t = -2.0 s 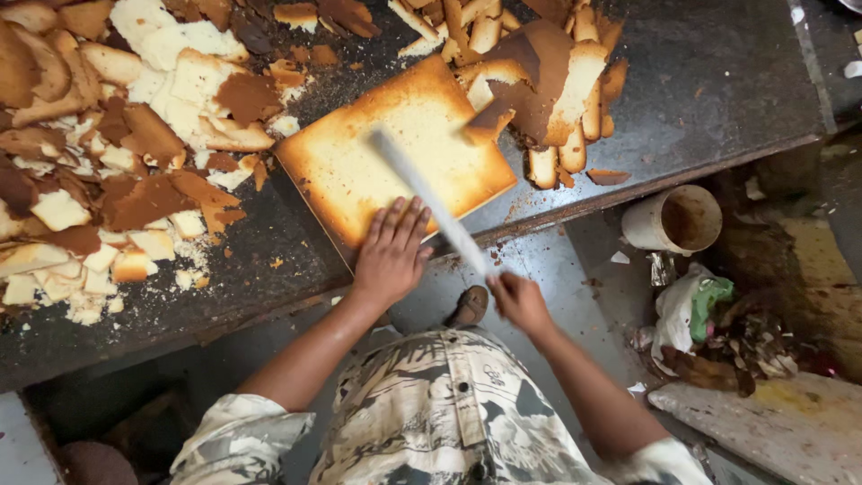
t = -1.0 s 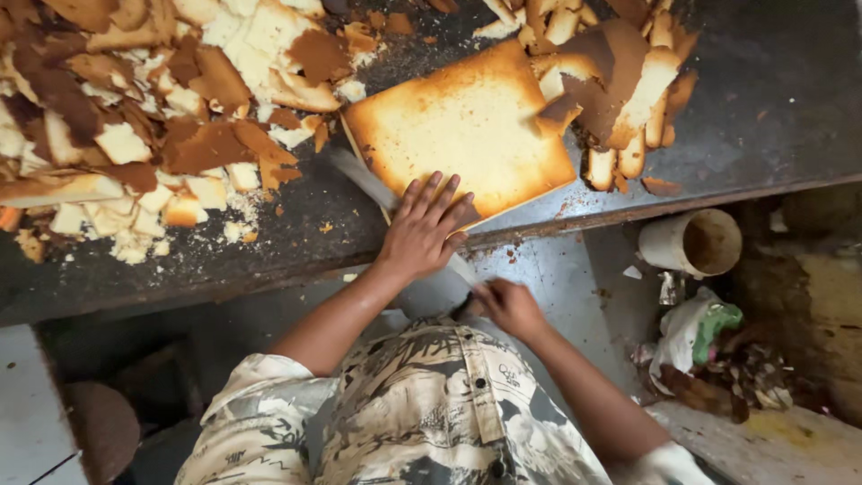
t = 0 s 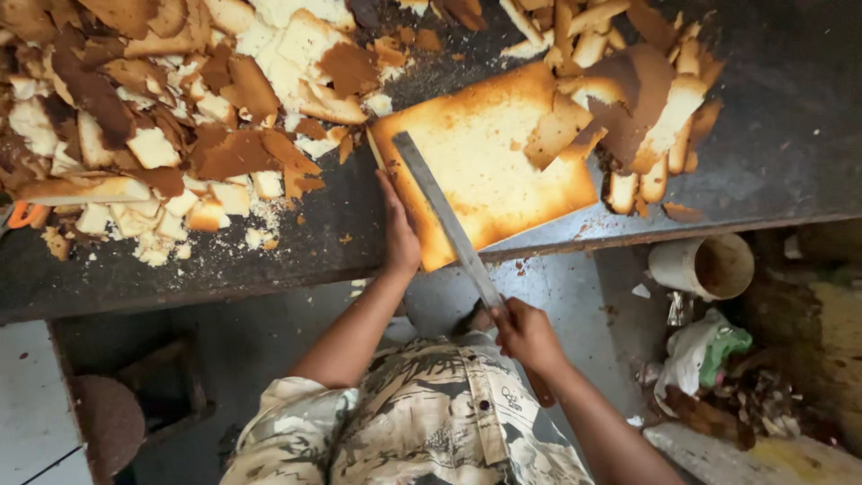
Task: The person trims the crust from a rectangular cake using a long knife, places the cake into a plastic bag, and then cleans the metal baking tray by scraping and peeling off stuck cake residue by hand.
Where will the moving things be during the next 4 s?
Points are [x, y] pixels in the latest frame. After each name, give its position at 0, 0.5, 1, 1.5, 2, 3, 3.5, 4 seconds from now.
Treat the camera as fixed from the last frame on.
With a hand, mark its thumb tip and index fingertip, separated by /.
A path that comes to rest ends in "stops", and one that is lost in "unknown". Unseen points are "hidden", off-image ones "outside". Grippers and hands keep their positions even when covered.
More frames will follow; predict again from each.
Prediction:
long knife with wooden handle: [465, 249] [428, 229] [423, 230] [446, 215] [437, 231] [578, 155] [612, 156] [575, 188]
left hand: [393, 204]/[384, 175] [392, 186]/[379, 165] [400, 182]/[381, 159] [370, 153]/[359, 128] [376, 145]/[367, 125] [473, 227]/[457, 180] [536, 183]/[506, 136] [546, 172]/[521, 129]
right hand: [490, 307]/[499, 324] [444, 279]/[456, 290] [442, 281]/[451, 290] [460, 260]/[463, 278] [450, 275]/[463, 289] [589, 229]/[595, 239] [615, 208]/[621, 218] [589, 236]/[590, 256]

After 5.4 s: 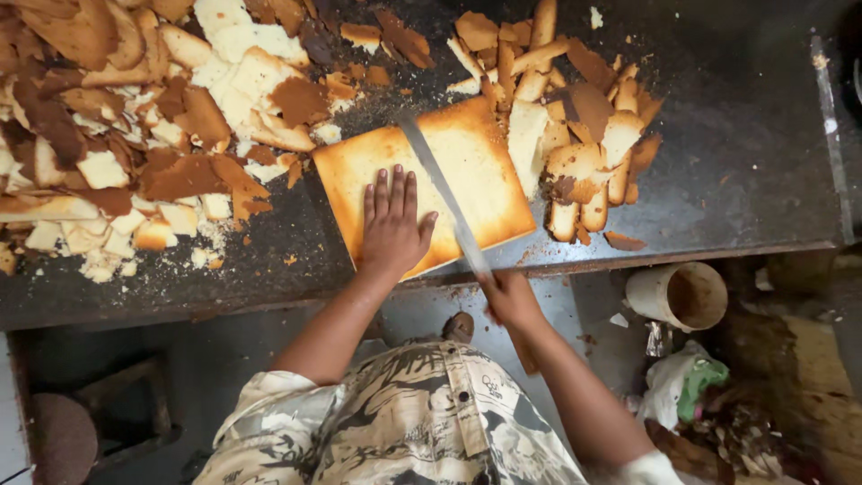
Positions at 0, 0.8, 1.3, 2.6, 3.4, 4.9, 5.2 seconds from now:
long knife with wooden handle: [465, 238] [461, 235] [424, 272] [399, 257] [550, 133] [475, 220] [467, 214]
rectangular sponge cake: [424, 189] [424, 189] [424, 189] [424, 189] [427, 200] [382, 202] [381, 200]
left hand: [434, 215]/[409, 174] [410, 220]/[380, 182] [404, 229]/[381, 187] [359, 222]/[328, 186] [407, 142]/[376, 105] [432, 235]/[407, 192] [463, 237]/[443, 192]
right hand: [477, 274]/[481, 292] [476, 278]/[477, 299] [439, 306]/[442, 326] [436, 307]/[448, 320] [552, 204]/[560, 202] [502, 298]/[508, 264] [496, 287]/[499, 256]

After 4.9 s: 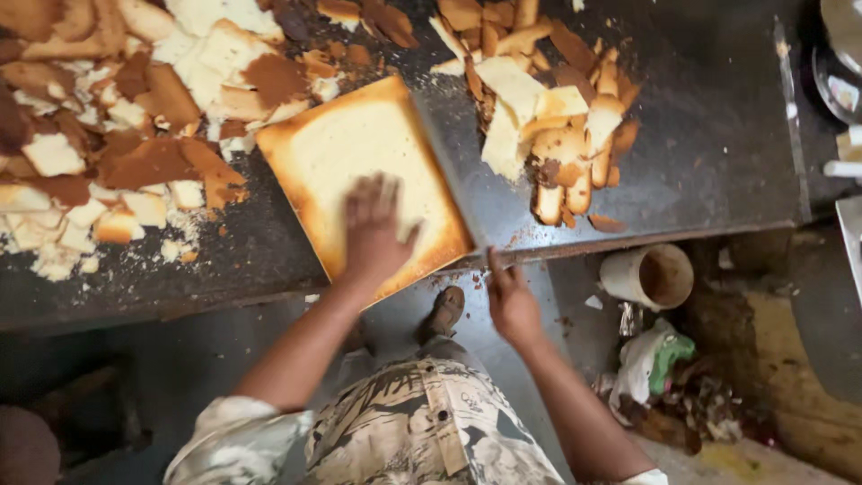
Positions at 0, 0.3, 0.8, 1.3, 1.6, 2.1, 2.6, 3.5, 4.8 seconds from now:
long knife with wooden handle: [461, 205] [452, 199] [460, 214] [478, 227] [428, 277] [520, 423] [337, 333] [525, 146] [480, 191]
rectangular sponge cake: [364, 189] [362, 187] [362, 187] [362, 187] [362, 187] [362, 187] [362, 187] [409, 179] [378, 202]
left hand: [418, 221]/[391, 178] [451, 222]/[428, 176] [445, 220]/[423, 174] [449, 300]/[409, 264] [469, 344]/[463, 329] outside [474, 376]/[473, 375] [330, 171]/[292, 153] [469, 211]/[440, 166]
right hand: [490, 282]/[495, 248] [484, 271]/[486, 240] [492, 281]/[490, 250] [480, 233]/[482, 239] [418, 295]/[424, 298] [483, 292]/[482, 295] [464, 342]/[430, 342] [494, 231]/[493, 223] [501, 263]/[503, 285]

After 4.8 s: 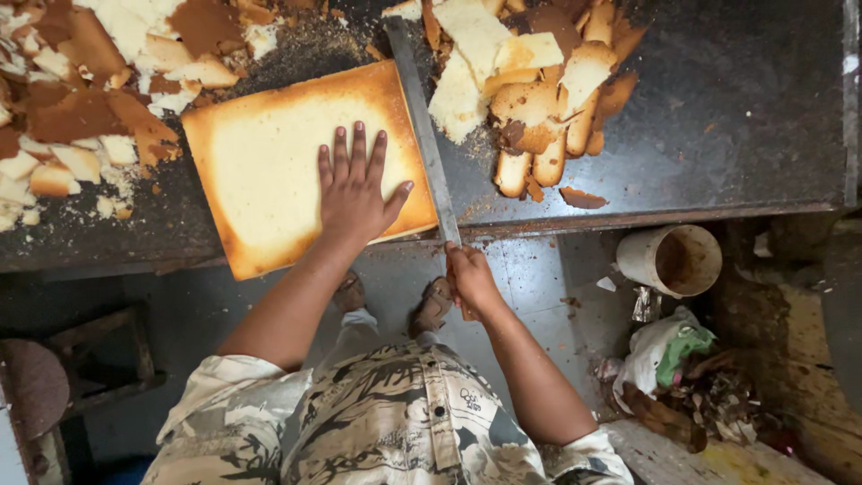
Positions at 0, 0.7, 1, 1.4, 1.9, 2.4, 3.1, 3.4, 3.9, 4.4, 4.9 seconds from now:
long knife with wooden handle: [432, 162] [435, 184] [431, 238] [407, 239] [388, 221] [375, 251] [334, 261] [316, 263] [295, 280] [233, 201] [334, 182]
left hand: [409, 184]/[380, 131] [408, 184]/[380, 133] [407, 183]/[380, 133] [403, 185]/[375, 135] [335, 211]/[317, 158] [332, 210]/[314, 156] [290, 223]/[272, 168] [285, 220]/[268, 167] [280, 219]/[261, 165] [278, 217]/[257, 162] [142, 152]/[65, 114]
right hand: [451, 244]/[452, 269] [451, 255]/[452, 282] [444, 268]/[446, 294] [413, 264]/[418, 292] [399, 241]/[402, 262] [380, 279]/[384, 296] [333, 276]/[341, 298] [312, 269]/[322, 293] [294, 304]/[309, 324] [287, 295]/[301, 311] [347, 296]/[350, 300]

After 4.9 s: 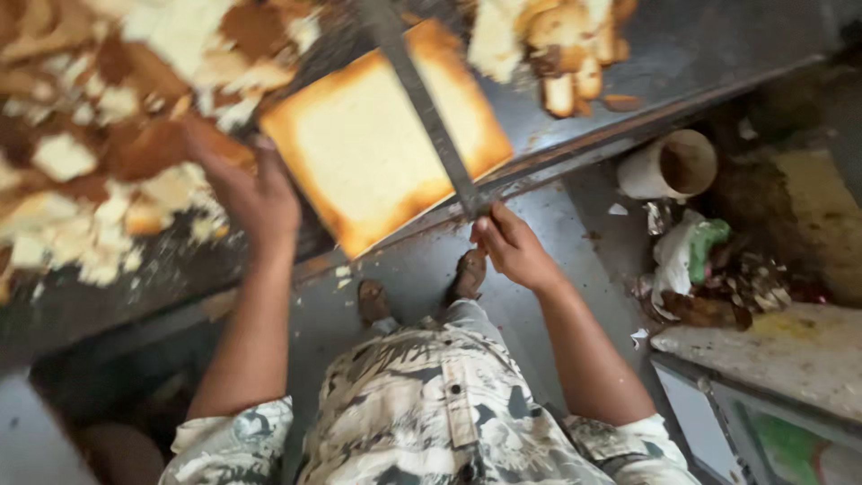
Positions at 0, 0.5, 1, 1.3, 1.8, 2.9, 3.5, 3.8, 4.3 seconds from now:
long knife with wooden handle: [435, 128] [499, 101] [485, 110] [485, 114] [498, 174] [470, 191] [442, 207] [431, 213] [414, 236]
left hand: [269, 142]/[195, 124] [508, 160]/[498, 122] [507, 155]/[496, 120] [506, 154]/[495, 119] [505, 157]/[494, 120] [444, 146]/[416, 99] [439, 161]/[411, 114] [403, 174]/[371, 128] [399, 175]/[366, 130]
right hand: [476, 227]/[475, 233] [527, 176]/[526, 189] [517, 174]/[520, 184] [520, 183]/[524, 194] [501, 188]/[503, 197] [475, 207]/[482, 218] [442, 215]/[449, 226] [435, 226]/[443, 237] [421, 252]/[434, 264]

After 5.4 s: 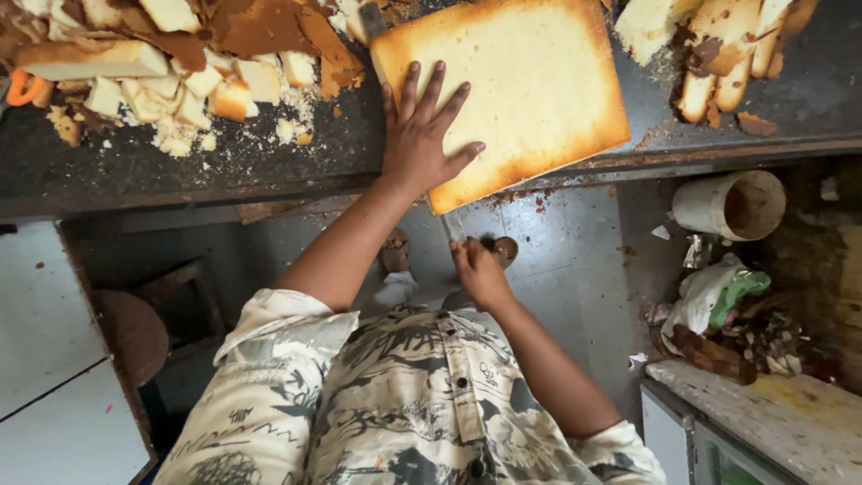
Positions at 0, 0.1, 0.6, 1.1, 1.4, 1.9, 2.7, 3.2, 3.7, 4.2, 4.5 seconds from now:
long knife with wooden handle: [451, 222] [446, 218] [409, 170] [500, 111] outside outside hidden hidden hidden hidden hidden
rectangular sponge cake: [501, 97] [501, 97] [501, 97] [501, 97] [509, 92] [505, 103] [492, 130] hidden hidden hidden hidden
left hand: [482, 147]/[467, 87] [481, 146]/[467, 86] [430, 101]/[421, 50] [399, 139]/[379, 123] [467, 145]/[420, 114] [423, 111]/[426, 118] [296, 177]/[283, 158] outside outside outside outside
right hand: [452, 240]/[459, 252] [445, 230]/[452, 243] [439, 236]/[450, 251] [535, 223]/[533, 235] [634, 111]/[636, 137] [601, 59]/[596, 63] [362, 251]/[308, 213] outside outside outside outside

